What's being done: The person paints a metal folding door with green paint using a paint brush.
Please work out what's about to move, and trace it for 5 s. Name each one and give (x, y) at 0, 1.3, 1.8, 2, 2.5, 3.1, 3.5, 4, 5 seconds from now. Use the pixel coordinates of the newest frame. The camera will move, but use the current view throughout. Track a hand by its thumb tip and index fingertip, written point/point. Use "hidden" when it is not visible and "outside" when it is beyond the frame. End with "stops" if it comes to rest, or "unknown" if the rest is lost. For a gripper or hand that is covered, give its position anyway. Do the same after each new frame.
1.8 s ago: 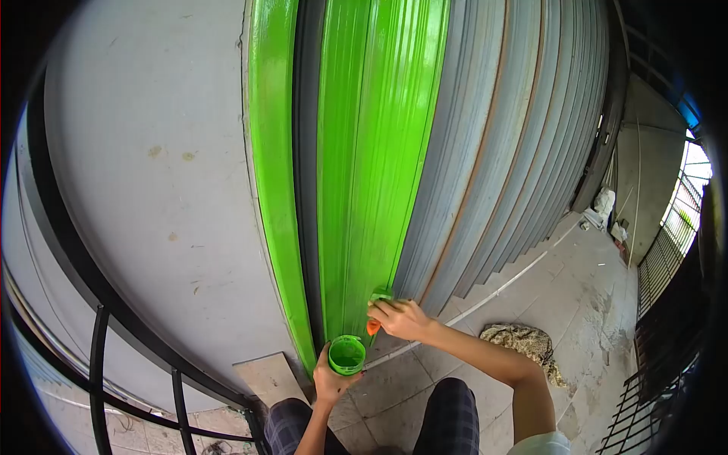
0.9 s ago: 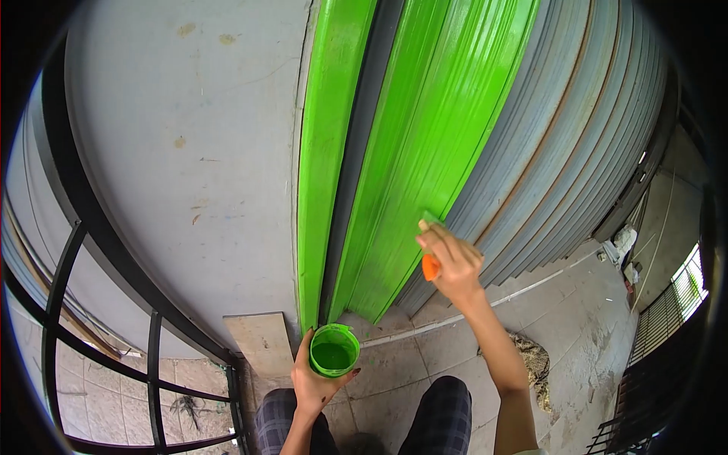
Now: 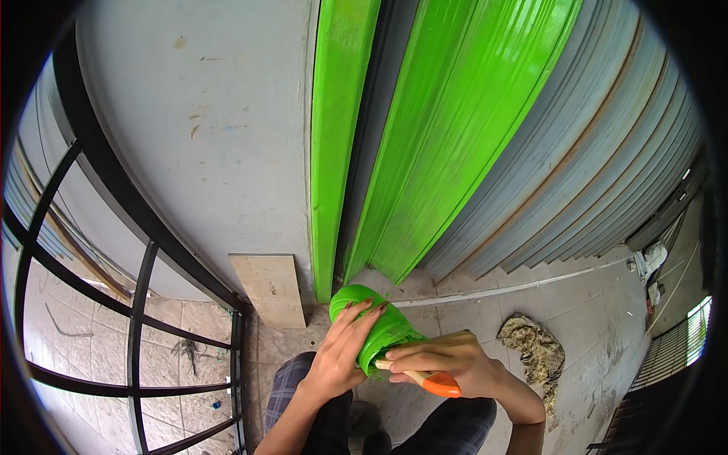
small green paint container: (373, 326) (369, 318) (366, 317) (362, 315) (359, 314) (360, 317) stops
paint brush with orange-tipped handle: (407, 371) (453, 278) (419, 206) (434, 140) (415, 156) (430, 133) (394, 243) (409, 242) (422, 238)
left hand: (371, 356)/(376, 309) (379, 339)/(339, 287) (377, 342)/(334, 286) (374, 341)/(331, 285) (370, 341)/(328, 285) (370, 344)/(330, 286) (368, 345)/(329, 288) (373, 345)/(332, 287) (374, 349)/(336, 290)
right hand: (397, 383)/(396, 366) (472, 267)/(469, 266) (422, 207)/(421, 205) (429, 142)/(427, 141) (414, 155)/(416, 156) (424, 137)/(429, 138) (389, 247)/(393, 249) (403, 245)/(403, 245) (418, 242)/(422, 243)

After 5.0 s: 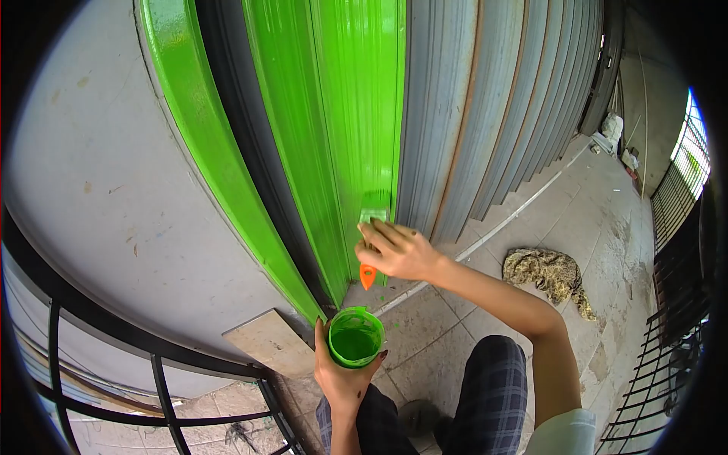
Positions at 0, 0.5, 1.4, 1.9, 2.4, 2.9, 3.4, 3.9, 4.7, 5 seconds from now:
small green paint container: (355, 338) (354, 336) (362, 338) (370, 336) (357, 336) (346, 337) (341, 335) (336, 337) (327, 341) (323, 349)
paint brush with orange-tipped handle: (371, 239) (388, 217) (423, 311) (401, 361) (401, 317) (388, 256) (341, 219) (343, 248) (328, 192) (349, 270)
left hand: (381, 355)/(320, 322) (378, 352)/(321, 319) (378, 349)/(322, 316) (390, 353)/(351, 316) (379, 347)/(329, 315) (364, 350)/(305, 322) (361, 349)/(300, 321) unknown
right hand: (369, 244)/(373, 243) (387, 220)/(390, 225) (418, 328)/(425, 315) (403, 364)/(396, 362) (394, 317)/(396, 309) (382, 267)/(388, 261) (338, 221)/(338, 224) (340, 250)/(343, 249) (326, 191)/(324, 192) (345, 277)/(345, 276)

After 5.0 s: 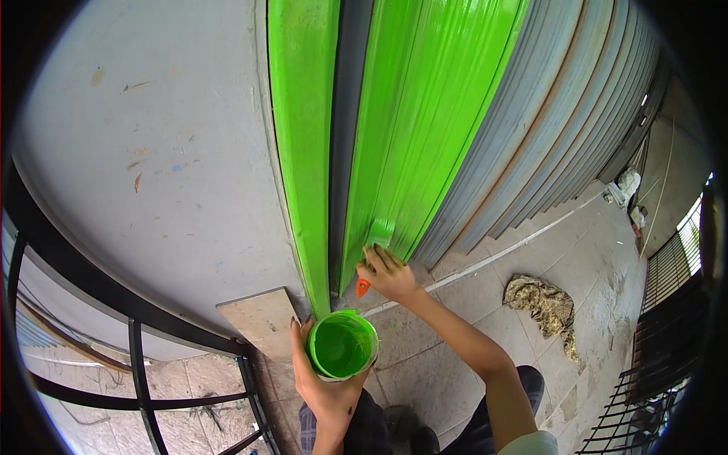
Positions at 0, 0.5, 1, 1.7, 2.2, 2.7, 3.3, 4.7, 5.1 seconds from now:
small green paint container: (341, 346) (345, 345) (349, 346) (348, 347) (379, 345) (386, 342) (377, 345) (355, 348) (356, 350)
paint brush with orange-tipped handle: (372, 260) (385, 237) (375, 248) (392, 252) (436, 357) (410, 371) (437, 333) (370, 274) (384, 223)
left hand: (367, 359)/(294, 323) (373, 359)/(299, 322) (381, 362)/(308, 323) (378, 362)/(308, 323) (398, 359)/(345, 315) (400, 360)/(363, 317) (396, 357)/(344, 315) (375, 365)/(310, 325) (376, 366)/(310, 326)
right hand: (366, 267)/(366, 266) (380, 240)/(381, 243) (370, 255)/(375, 251) (388, 253)/(390, 253) (430, 370)/(429, 360) (410, 371)/(402, 372) (423, 345)/(427, 333) (366, 278)/(369, 277) (379, 226)/(382, 229)

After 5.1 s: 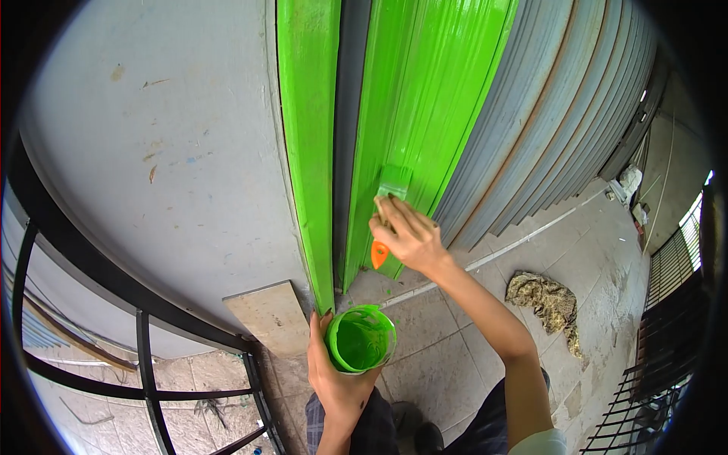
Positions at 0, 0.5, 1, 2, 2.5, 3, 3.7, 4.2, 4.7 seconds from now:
small green paint container: (359, 339) (360, 340) (362, 340) (367, 340) (369, 341) (370, 342) (360, 348) (362, 343) (374, 344)
paint brush with orange-tipped handle: (386, 216) (391, 199) (389, 264) (395, 267) (445, 165) (384, 285) (392, 289) (387, 286) (436, 326)
right hand: (381, 219)/(384, 221) (383, 205)/(387, 208) (386, 266)/(389, 267) (390, 266)/(393, 266) (436, 164)/(441, 164) (378, 292)/(379, 288) (387, 296)/(388, 294) (384, 295)/(383, 290) (426, 341)/(424, 331)

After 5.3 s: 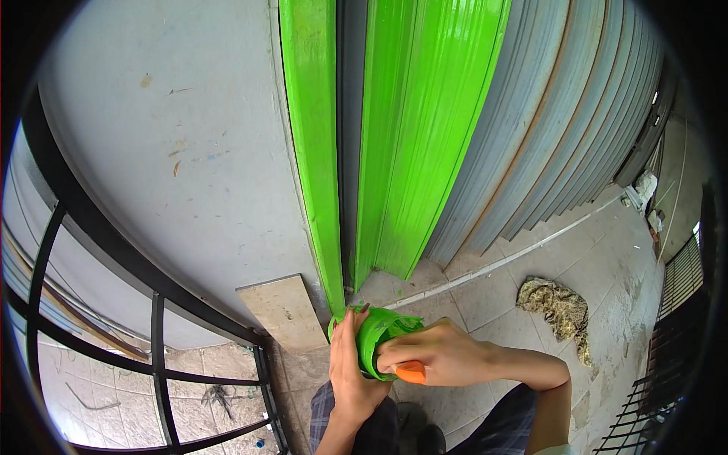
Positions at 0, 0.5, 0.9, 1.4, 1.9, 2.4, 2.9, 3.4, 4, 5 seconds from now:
small green paint container: (375, 336) (366, 337) (359, 334) (350, 336) (345, 342) (345, 343) (348, 345) (350, 344) stops
paint brush with orange-tipped handle: (398, 365) (422, 317) (410, 310) (394, 278) (386, 262) (392, 250) (378, 270) (379, 278) (383, 267) (391, 319)
left hand: (396, 354)/(348, 310) (389, 351)/(331, 309) (384, 349)/(321, 307) (373, 354)/(302, 311) (372, 359)/(296, 314) (373, 361)/(297, 313) (374, 363)/(298, 315) (376, 364)/(302, 315) (378, 364)/(306, 314) (379, 362)/(308, 312)
right hand: (396, 368)/(386, 368) (421, 315)/(422, 303) (425, 295)/(426, 290) (392, 286)/(392, 283) (381, 264)/(385, 270) (386, 252)/(386, 258) (373, 275)/(374, 274) (373, 286)/(375, 285) (377, 265)/(379, 267) (383, 314)/(389, 308)

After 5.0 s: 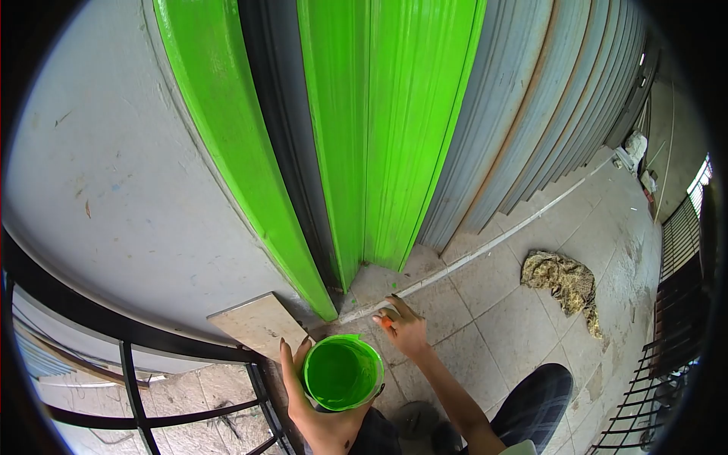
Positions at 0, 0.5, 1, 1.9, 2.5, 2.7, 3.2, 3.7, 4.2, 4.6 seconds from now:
small green paint container: (341, 373) (359, 351) (343, 356) (341, 367) stops
paint brush with orange-tipped handle: (387, 323) (419, 270) (425, 298) (386, 302) (387, 280) (389, 280) (379, 292) (375, 284) (369, 287) (378, 296)
left hand: (375, 389)/(282, 345) (388, 368)/(308, 327) (375, 371)/(287, 331) (375, 383)/(282, 340) (378, 389)/(280, 344) (376, 389)/(280, 345) (381, 386)/(284, 338) stops
right hand: (377, 318)/(383, 311) (416, 281)/(433, 281) (453, 303)/(442, 300) (385, 312)/(380, 316) (385, 286)/(378, 293) (386, 286)/(380, 291) (377, 292)/(370, 299) (374, 286)/(370, 292) (368, 287)/(362, 295) (375, 302)/(369, 310)

